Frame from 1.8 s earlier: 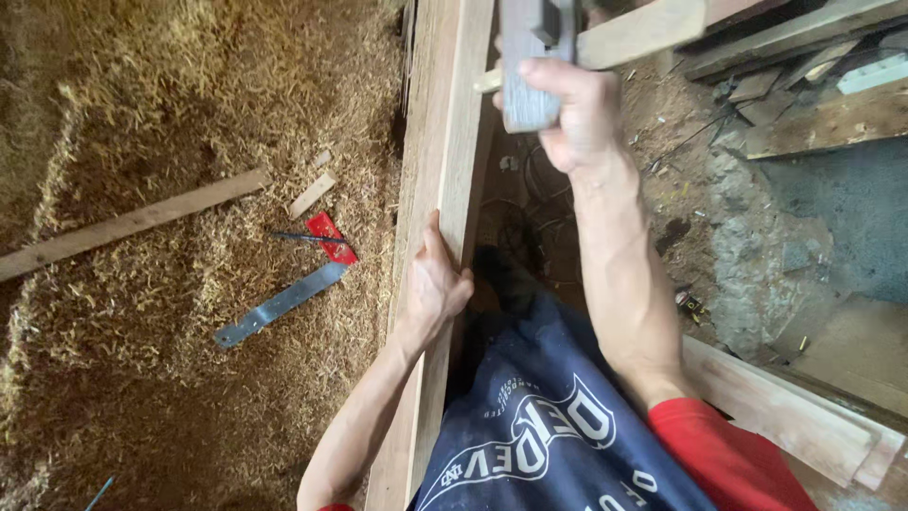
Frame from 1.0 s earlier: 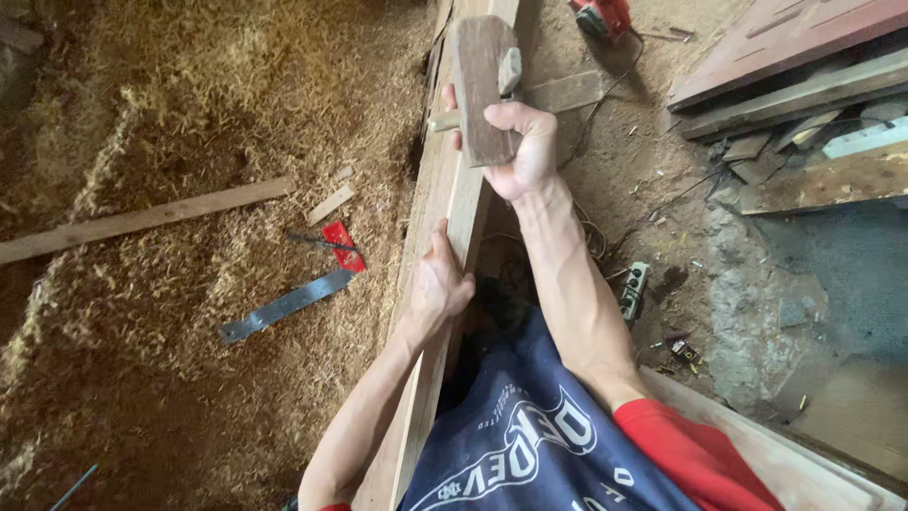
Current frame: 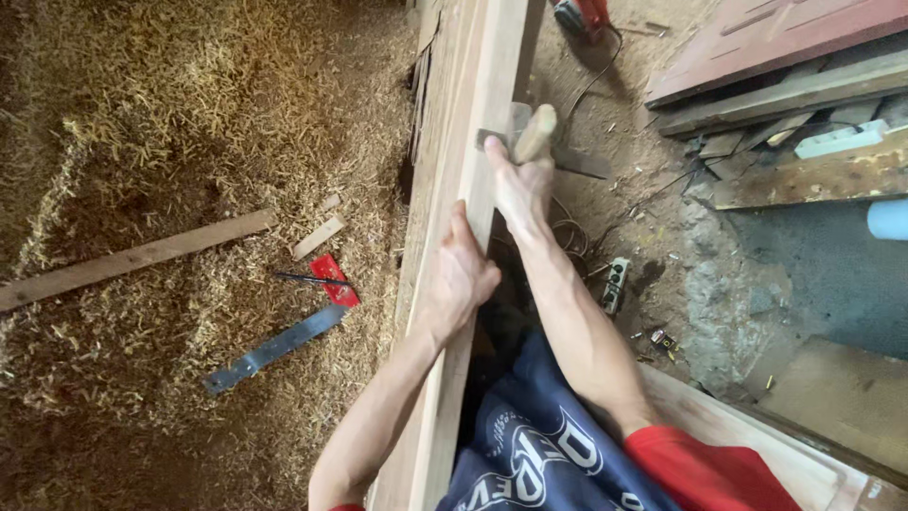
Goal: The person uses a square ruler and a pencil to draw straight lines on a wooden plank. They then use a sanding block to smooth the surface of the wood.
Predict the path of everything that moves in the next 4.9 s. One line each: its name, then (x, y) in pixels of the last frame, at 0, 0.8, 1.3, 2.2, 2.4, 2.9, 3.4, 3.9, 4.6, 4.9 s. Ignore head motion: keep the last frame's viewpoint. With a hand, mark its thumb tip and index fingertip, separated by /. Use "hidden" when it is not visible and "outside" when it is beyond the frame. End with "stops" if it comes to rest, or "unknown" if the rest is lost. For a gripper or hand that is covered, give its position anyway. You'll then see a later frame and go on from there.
wooden marking gauge: (522, 136) (535, 75) (528, 129) (465, 203) (471, 176) (466, 189) (438, 221) (480, 158) (475, 156) (456, 247)
long pale wooden plank: (477, 206) (481, 187) (482, 197) (463, 296) (464, 285) (464, 283) (461, 283) (461, 272) (457, 265) (452, 295)
left hand: (482, 263)/(452, 204) (478, 260)/(451, 201) (480, 250)/(455, 194) (455, 367)/(434, 364) (449, 367)/(435, 367) (463, 367)/(439, 366) (453, 371)/(430, 365) stops
right hand: (493, 140)/(522, 121) (510, 90)/(512, 114) (495, 123)/(555, 99) (499, 203)/(449, 220) (506, 178)/(454, 195) (498, 195)/(449, 211) (480, 226)/(425, 243) (491, 155)/(501, 193) (508, 165)/(458, 187) (490, 244)/(441, 262)

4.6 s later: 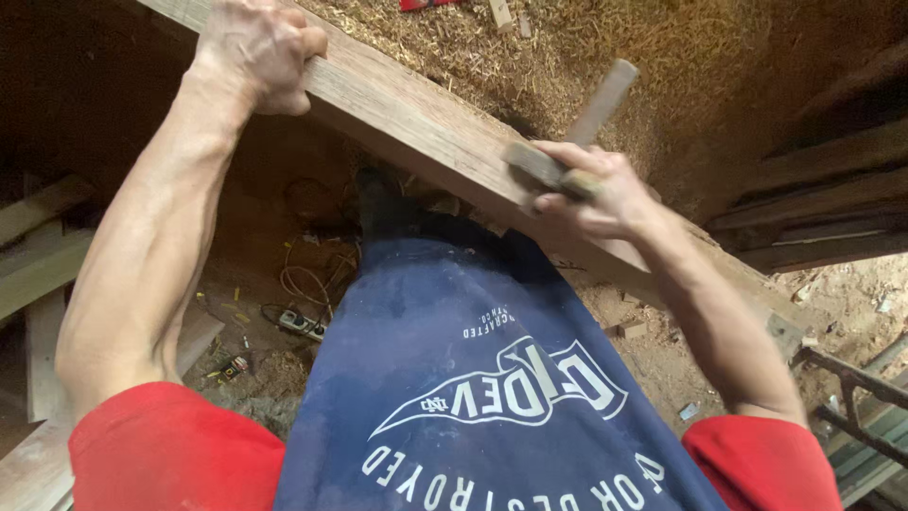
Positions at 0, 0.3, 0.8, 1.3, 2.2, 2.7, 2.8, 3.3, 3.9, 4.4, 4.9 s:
wooden marking gauge: (553, 170) (460, 120) (464, 120) (587, 181) (488, 211) (529, 236) (526, 233) (550, 249) (531, 235) (601, 239) (581, 223)
long pale wooden plank: (418, 131) (384, 113) (377, 117) (408, 134) (455, 157) (457, 164) (456, 160) (455, 160) (464, 162) stops
left hand: (289, 72)/(300, 49) (287, 72)/(303, 47) (290, 79)/(305, 47) (287, 56)/(294, 47) (384, 142)/(461, 125) (382, 142)/(459, 129) (385, 140)/(461, 127) stops
right hand: (531, 204)/(525, 143) (451, 162)/(447, 97) (465, 160)/(462, 104) (575, 213)/(573, 154) (492, 172)/(507, 224) (535, 202)/(534, 274) (540, 205)/(525, 270) (559, 217)/(552, 257) (536, 202)/(534, 240) (587, 221)/(631, 206) (560, 206)/(617, 202)

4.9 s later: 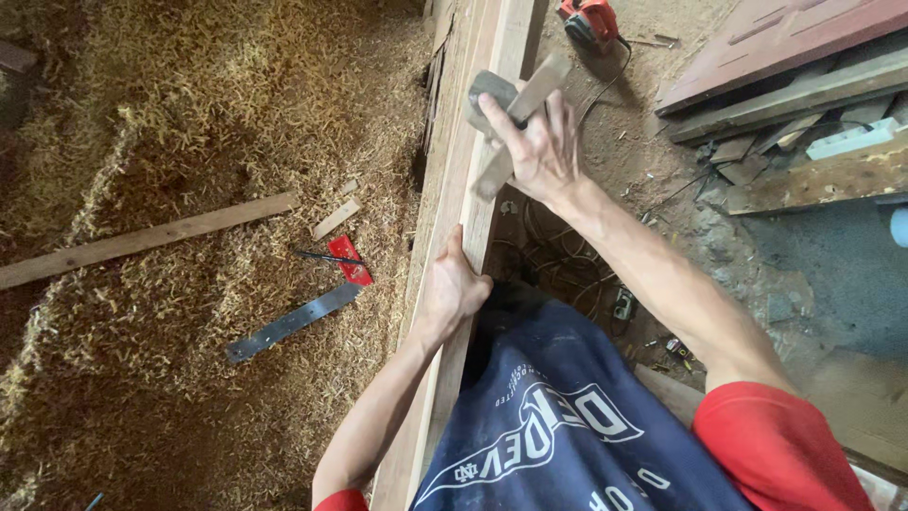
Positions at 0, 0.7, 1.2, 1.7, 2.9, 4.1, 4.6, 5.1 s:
wooden marking gauge: (511, 111) (530, 98) (530, 97) hidden (490, 47) outside (438, 179) outside
long pale wooden plank: (477, 216) (484, 184) (488, 180) (488, 174) (484, 169) (474, 192) (489, 264) (423, 419)
left hand: (480, 277)/(450, 225) (483, 236)/(457, 184) (483, 235)/(457, 185) (486, 237)/(459, 197) (489, 207)/(462, 242) (489, 211)/(465, 242) (483, 245)/(457, 277) outside
right hand: (496, 129)/(492, 93) (508, 83)/(539, 69) (503, 93)/(551, 70) unknown

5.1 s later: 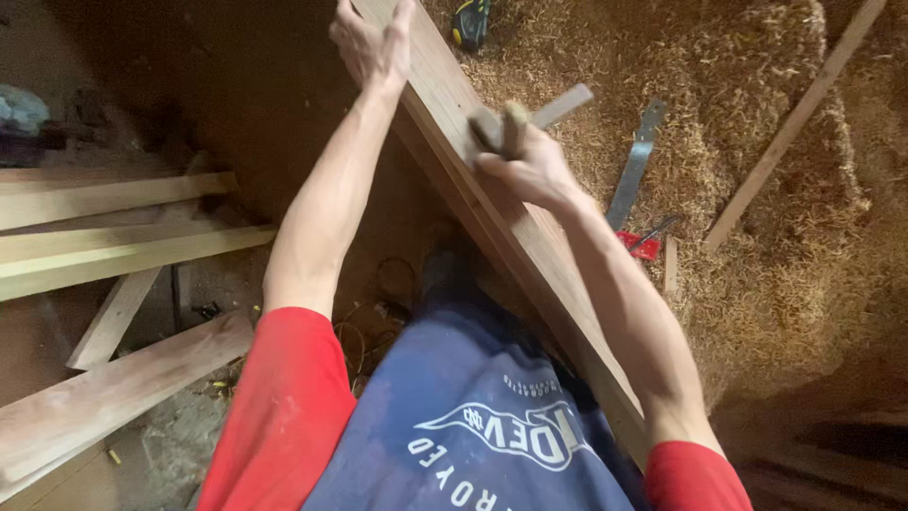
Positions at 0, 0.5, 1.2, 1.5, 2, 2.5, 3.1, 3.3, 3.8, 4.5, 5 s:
wooden marking gauge: (502, 132) (477, 111) (515, 98) (670, 198) (670, 303) (493, 263) (520, 305) (523, 310) (535, 310) (608, 404) (556, 345)
long pale wooden plank: (490, 192) (478, 183) (481, 195) (506, 215) (447, 151) (478, 200) (503, 230) (505, 231) (508, 235) (550, 297) (537, 279)
left hand: (410, 4)/outside (400, 32)/outside (397, 36)/outside (417, 27)/outside (348, 9)/(382, 2) (425, 150)/(468, 149) (458, 185)/(519, 204) (456, 182)/(514, 200) (444, 168)/(502, 186) (493, 240)/(549, 256) (473, 213)/(527, 230)
right hand: (488, 161)/(514, 111) (458, 140)/(477, 91) (488, 126)/(501, 86) (649, 194)/(677, 168) (672, 302)/(680, 327) (507, 240)/(512, 285) (541, 276)/(510, 329) (546, 284)/(518, 338) (553, 282)/(529, 310) (625, 378)/(606, 418) (577, 322)/(554, 347)

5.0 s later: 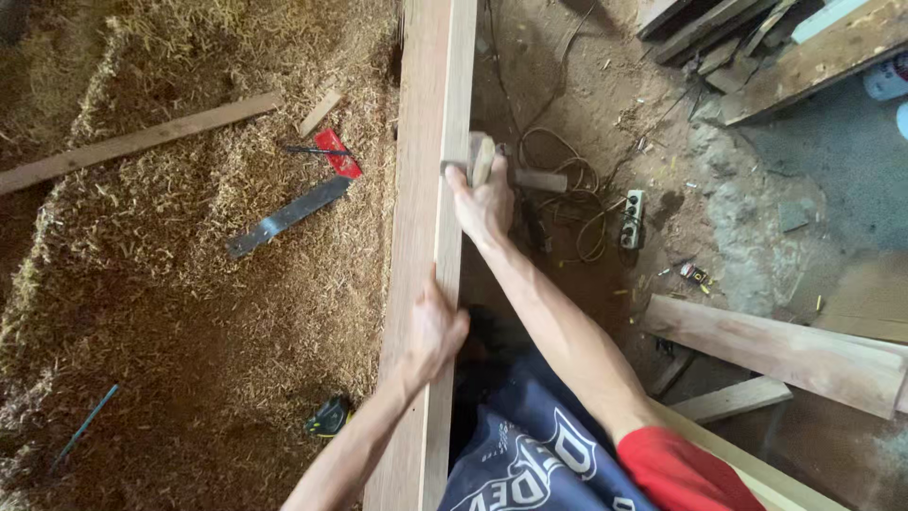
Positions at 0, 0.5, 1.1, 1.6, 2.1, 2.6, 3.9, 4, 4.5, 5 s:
wooden marking gauge: (481, 163) (491, 77) (483, 5) outside outside outside (484, 192) (487, 200) (478, 237) (482, 244)
long pale wooden plank: (450, 220) (457, 173) (455, 128) (463, 19) outside outside (450, 314) (451, 322) (443, 317) (448, 340)
left hand: (457, 309)/(426, 262) (465, 239)/(432, 191) (466, 165)/(432, 124) outside outside outside outside outside (459, 362)/(422, 325) (462, 411)/(422, 360)
right hand: (453, 168)/(482, 160) (462, 86)/(500, 67) (459, 7)/(480, 3) outside outside outside (458, 200)/(470, 177) (457, 212)/(476, 188) (451, 251)/(469, 224) (452, 260)/(489, 224)

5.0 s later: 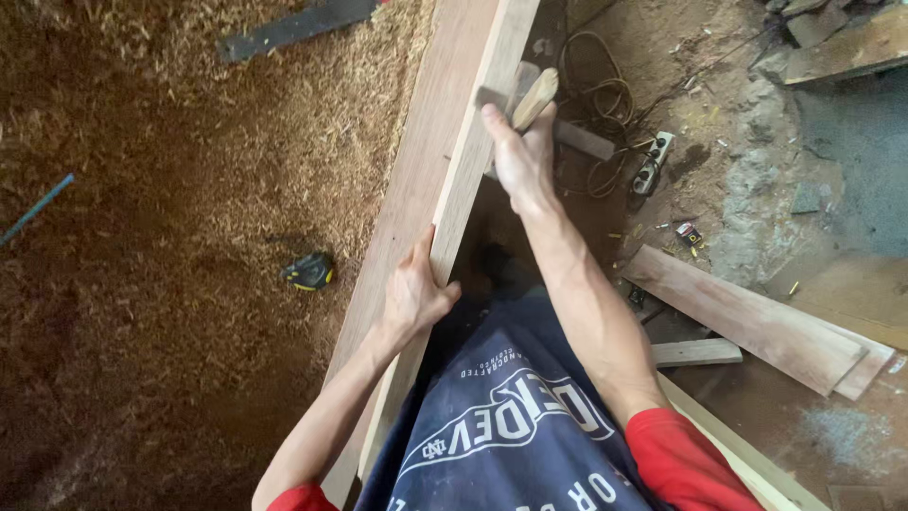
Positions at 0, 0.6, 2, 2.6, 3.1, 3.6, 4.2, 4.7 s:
wooden marking gauge: (525, 102) outside (457, 358) (417, 428) (434, 387) (437, 384) (406, 449) (492, 193)
long pale wooden plank: (457, 206) (486, 124) (395, 403) (399, 392) (400, 387) (402, 377) (407, 339) (459, 225)
left hand: (455, 282)/(424, 221) (476, 203)/(454, 131) (391, 474)/(369, 411) (387, 449)/(367, 421) (389, 450)/(367, 422) (389, 446)/(367, 423) (387, 449)/(368, 423) (432, 372)/(395, 313)
right hand: (488, 109)/(537, 82) outside (411, 353)/(436, 322) (384, 439)/(424, 404) (396, 400)/(449, 371) (399, 388)/(457, 364) (382, 450)/(417, 421) (459, 198)/(497, 182)

